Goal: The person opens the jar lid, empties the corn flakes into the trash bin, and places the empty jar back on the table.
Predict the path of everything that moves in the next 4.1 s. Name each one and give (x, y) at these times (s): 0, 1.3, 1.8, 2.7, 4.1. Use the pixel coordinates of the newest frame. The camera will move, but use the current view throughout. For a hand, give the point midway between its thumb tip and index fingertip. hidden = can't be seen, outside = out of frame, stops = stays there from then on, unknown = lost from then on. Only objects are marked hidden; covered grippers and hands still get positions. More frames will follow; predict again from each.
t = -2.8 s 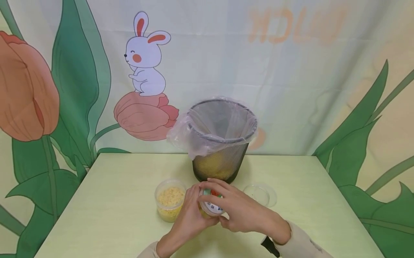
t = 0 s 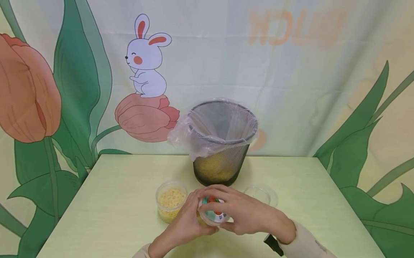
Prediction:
clear plastic jar: (207, 214) (189, 194) (178, 188) (167, 185) hidden
round jar lid with tomato label: (215, 210) (232, 194) (224, 205) (217, 215) (221, 216)
left hand: (210, 199) (190, 185) (181, 179) (171, 176) unknown
right hand: (205, 208) (216, 191) (208, 199) (204, 206) (201, 201)

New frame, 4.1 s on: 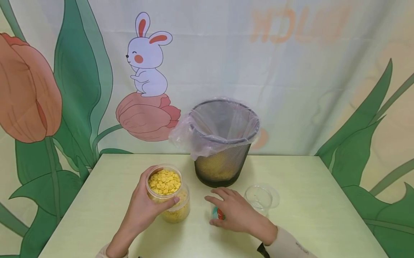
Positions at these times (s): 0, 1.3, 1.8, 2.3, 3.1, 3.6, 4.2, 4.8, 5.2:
clear plastic jar: hidden (167, 179) (168, 165) (168, 150) (170, 130) (172, 124) (173, 119) (177, 117) (183, 113)
right hand: (203, 201) (211, 184) (219, 169) (229, 149) (235, 121) (235, 112) (239, 114) (243, 115) (244, 115)

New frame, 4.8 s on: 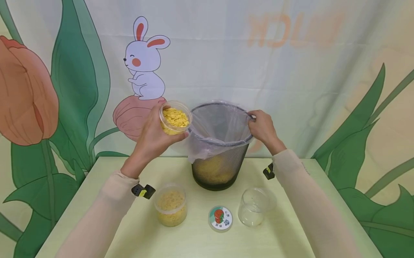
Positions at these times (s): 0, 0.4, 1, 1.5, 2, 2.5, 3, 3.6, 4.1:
clear plastic jar: (175, 120) (180, 115) (192, 109) (196, 104) (198, 102) (199, 101) (199, 103) stops
left hand: (177, 120) (181, 116) (191, 110) (195, 106) (197, 104) (198, 103) (197, 104) (200, 104) (201, 103)

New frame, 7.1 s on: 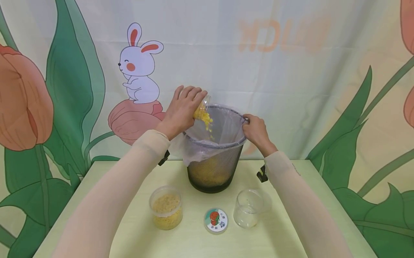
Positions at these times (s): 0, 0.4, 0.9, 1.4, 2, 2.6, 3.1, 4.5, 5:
left hand: (196, 106) (196, 106) (197, 106) (198, 107) (198, 108) (198, 108) (199, 108) (201, 110) (205, 114)

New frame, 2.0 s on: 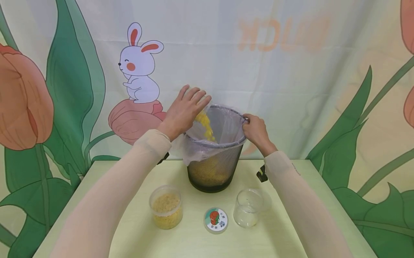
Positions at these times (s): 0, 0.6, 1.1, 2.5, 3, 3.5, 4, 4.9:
left hand: (198, 108) (198, 108) (199, 108) (201, 110) (205, 114) (204, 105) (206, 117) (197, 108)

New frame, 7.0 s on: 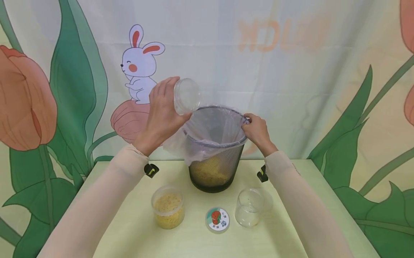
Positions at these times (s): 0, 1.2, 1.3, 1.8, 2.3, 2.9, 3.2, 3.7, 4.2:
clear plastic jar: (185, 97) (179, 125) (178, 127) (177, 134) (177, 141) (183, 149) (186, 155) (193, 163) (201, 169)
left hand: (184, 100) (178, 123) (178, 125) (178, 132) (178, 138) (182, 146) (185, 151) (191, 159) (196, 165)
right hand: (236, 121) (235, 115) (235, 114) (233, 113) (228, 119) (219, 135) (216, 142) (208, 155) (197, 166)

